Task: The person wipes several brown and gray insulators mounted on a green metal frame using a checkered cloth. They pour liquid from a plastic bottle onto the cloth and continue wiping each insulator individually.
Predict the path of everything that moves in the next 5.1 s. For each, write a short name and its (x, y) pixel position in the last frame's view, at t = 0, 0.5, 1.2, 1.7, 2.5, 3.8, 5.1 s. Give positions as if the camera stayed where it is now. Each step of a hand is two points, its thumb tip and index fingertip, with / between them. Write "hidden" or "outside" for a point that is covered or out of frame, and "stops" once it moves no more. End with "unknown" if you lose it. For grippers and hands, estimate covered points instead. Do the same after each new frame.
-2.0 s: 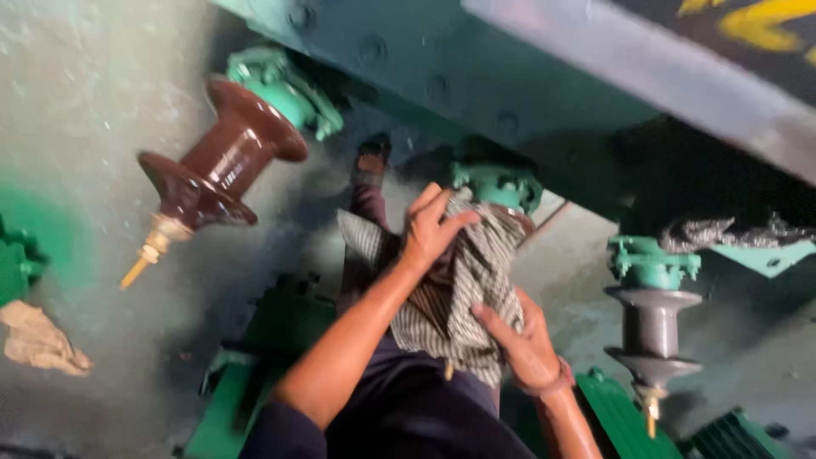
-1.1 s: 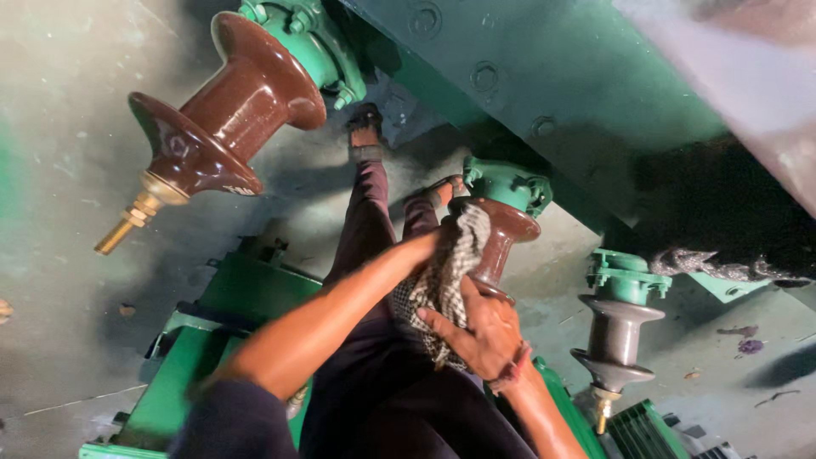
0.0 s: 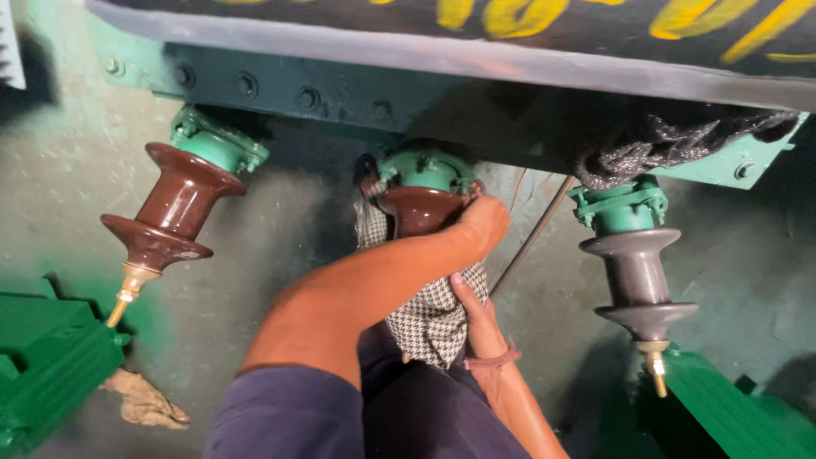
black-and-white checkered cloth: (428, 312) (405, 305) (393, 301) (386, 287) (365, 278) (343, 271) (363, 292)
left hand: (478, 229)/(478, 221) (394, 239)/(355, 204) (397, 226)/(398, 200) (428, 231)/(423, 227) (414, 225)/(414, 215) (343, 238)/(347, 241) (374, 231)/(386, 222)
right hand: (458, 280)/(446, 263) (449, 315)/(433, 307) (420, 320)/(416, 310) (386, 300)/(390, 263) (351, 322)/(355, 324) (320, 336)/(329, 323) (354, 333)/(355, 336)

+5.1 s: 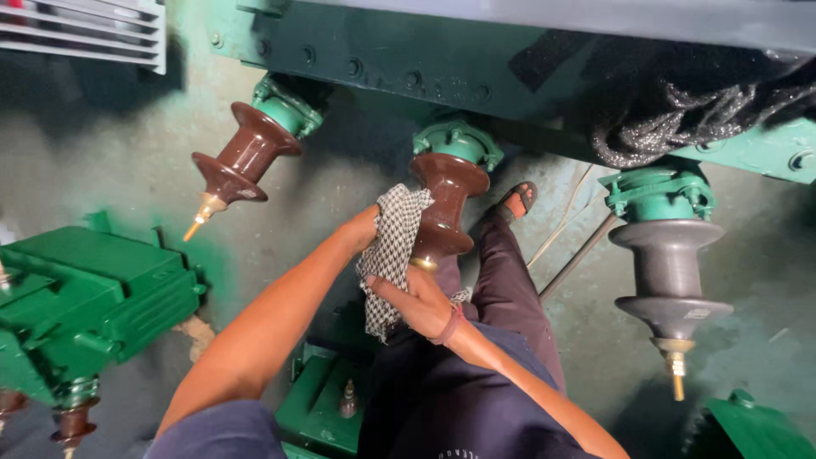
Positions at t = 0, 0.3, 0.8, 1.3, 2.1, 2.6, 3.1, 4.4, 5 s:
black-and-white checkered cloth: (391, 255) (406, 257) (440, 253) (422, 235) (393, 350) (545, 268) (520, 262) (448, 229) (439, 252)
left hand: (411, 204)/(424, 199) (474, 236)/(489, 230) (460, 228)/(471, 224) (451, 211)/(457, 207) (407, 300)/(412, 282) (491, 221)/(496, 198) (490, 209)/(503, 201) (449, 217)/(478, 220) (429, 210)/(435, 214)
right hand: (374, 282)/(376, 289) (393, 275)/(395, 249) (406, 298)/(403, 291) (387, 277)/(397, 274) (402, 397)/(406, 395) (584, 320)/(596, 299) (562, 272)/(581, 282) (483, 244)/(475, 240) (518, 225)/(507, 215)

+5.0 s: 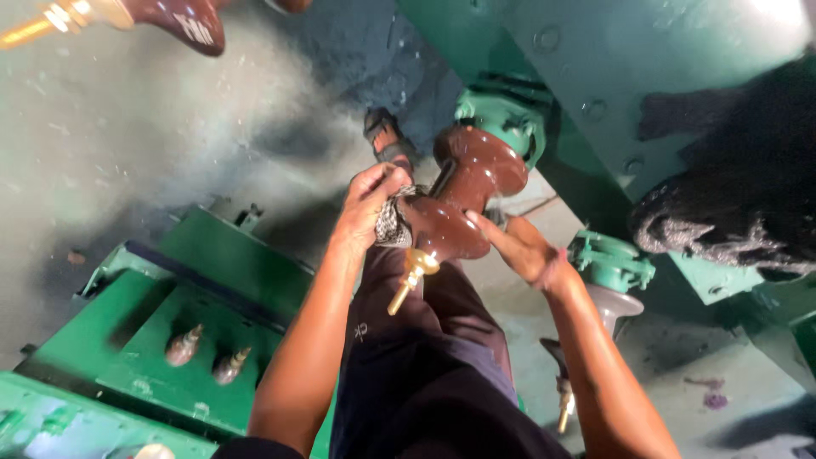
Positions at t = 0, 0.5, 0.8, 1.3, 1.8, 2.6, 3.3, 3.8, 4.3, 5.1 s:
black-and-white checkered cloth: (393, 223) (391, 118) (393, 215) (464, 281) (488, 199) (459, 265) (399, 289) (400, 281) (395, 291) (413, 291)
left hand: (405, 174)/(408, 181) (491, 161)/(492, 162) (379, 204)/(383, 195) (449, 280)/(454, 259) (502, 255)/(478, 227) (423, 259)/(425, 246) (366, 248)/(367, 238) (460, 252)/(479, 218) (477, 235)/(470, 225) (474, 261)/(468, 256)
right hand: (491, 236)/(474, 216) (510, 211)/(492, 218) (500, 255)/(501, 257) (488, 258)/(480, 254) (494, 164)/(520, 150) (506, 298)/(520, 274) (409, 304)/(408, 299) (342, 318)/(358, 294) (340, 320)/(336, 310) (346, 312)/(343, 282)

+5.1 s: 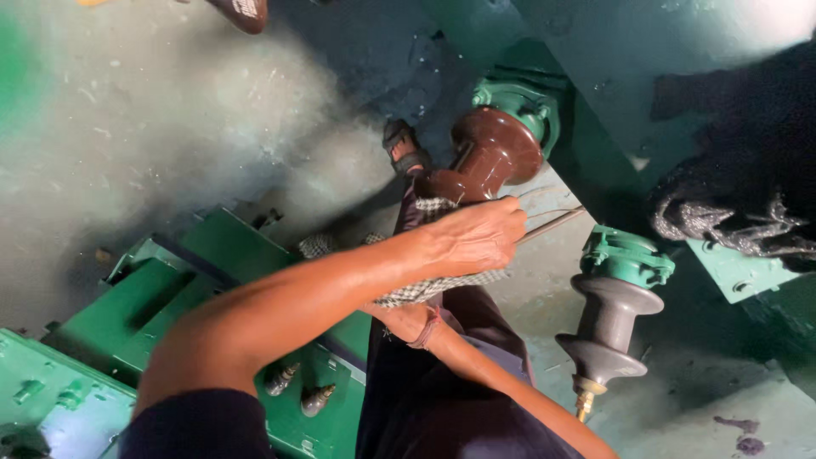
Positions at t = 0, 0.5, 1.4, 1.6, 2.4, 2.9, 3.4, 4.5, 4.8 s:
black-and-white checkered cloth: (427, 283) (427, 304) (451, 240) (451, 238) (439, 163) (474, 174) (475, 180) (497, 279) (512, 230)
left hand: (489, 252)/(483, 247) (449, 243)/(453, 247) (468, 247)/(464, 248) (474, 215)/(469, 215) (460, 154)/(455, 152) (491, 154)/(477, 136) (487, 145)/(481, 129) (527, 289)/(518, 271) (499, 240)/(485, 227)
right hand: (360, 304)/(358, 274) (419, 373)/(421, 366) (460, 312)/(457, 309) (454, 327)/(435, 299) (419, 280)/(430, 277) (406, 299)/(408, 294) (422, 284)/(425, 286) (497, 318)/(514, 281) (502, 242)/(511, 216)

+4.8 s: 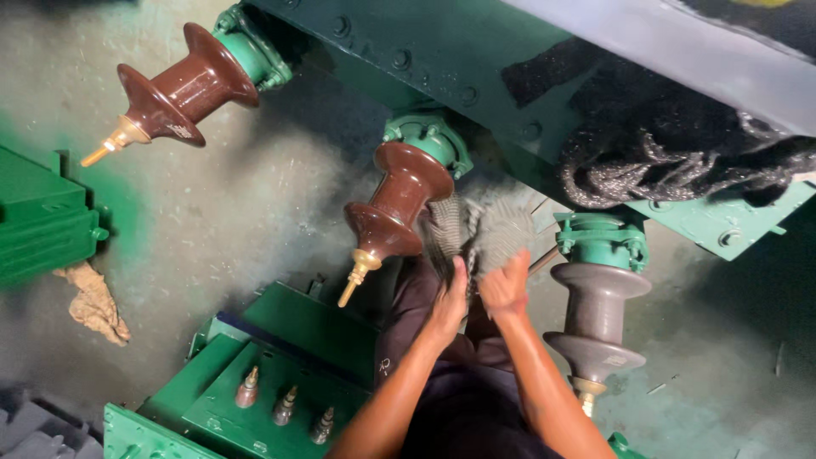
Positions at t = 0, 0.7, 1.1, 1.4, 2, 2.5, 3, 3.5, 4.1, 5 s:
black-and-white checkered cloth: (485, 240) (460, 252) (455, 258) (436, 242) (412, 265) (494, 228) (397, 236) (384, 246) (379, 235) (484, 301)
left hand: (462, 253)/(462, 244) (460, 281)/(472, 274) (405, 305)/(412, 298) (392, 280)/(404, 277) (407, 296)/(414, 284) (420, 292)/(427, 291) (398, 273)/(405, 260) (394, 268)/(402, 254) (391, 275)/(397, 268) (488, 347)/(484, 331)
right hand: (482, 254)/(484, 227) (422, 170)/(437, 162) (439, 204)/(439, 200) (428, 231)/(417, 228) (463, 207)/(443, 214) (494, 202)/(462, 202) (447, 216)/(424, 221) (423, 237)/(419, 248) (440, 216)/(395, 208) (492, 303)/(499, 292)

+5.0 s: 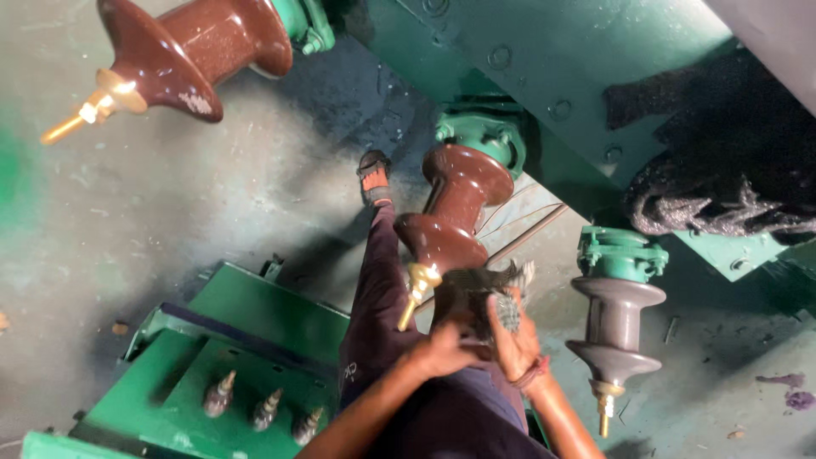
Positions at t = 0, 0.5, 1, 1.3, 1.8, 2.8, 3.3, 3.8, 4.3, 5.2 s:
black-and-white checkered cloth: (487, 300) (453, 234) (445, 228) (436, 236) (482, 218) outside (579, 395) (519, 263) (550, 262) (532, 281)
left hand: (490, 345)/(485, 328) (486, 203)/(448, 156) (448, 151)/(421, 133) (427, 173)/(425, 167) (509, 236)/(518, 232) outside (437, 360)/(402, 325) (472, 154)/(374, 146) (496, 217)/(470, 206) (482, 226)/(453, 223)
right hand: (499, 303)/(501, 291) (471, 208)/(444, 207) (472, 222)/(482, 212) (473, 225)/(488, 231) (392, 203)/(422, 185) outside (659, 434)/(652, 401) (556, 290)/(543, 265) (582, 286)/(579, 272) (548, 351)/(547, 334)

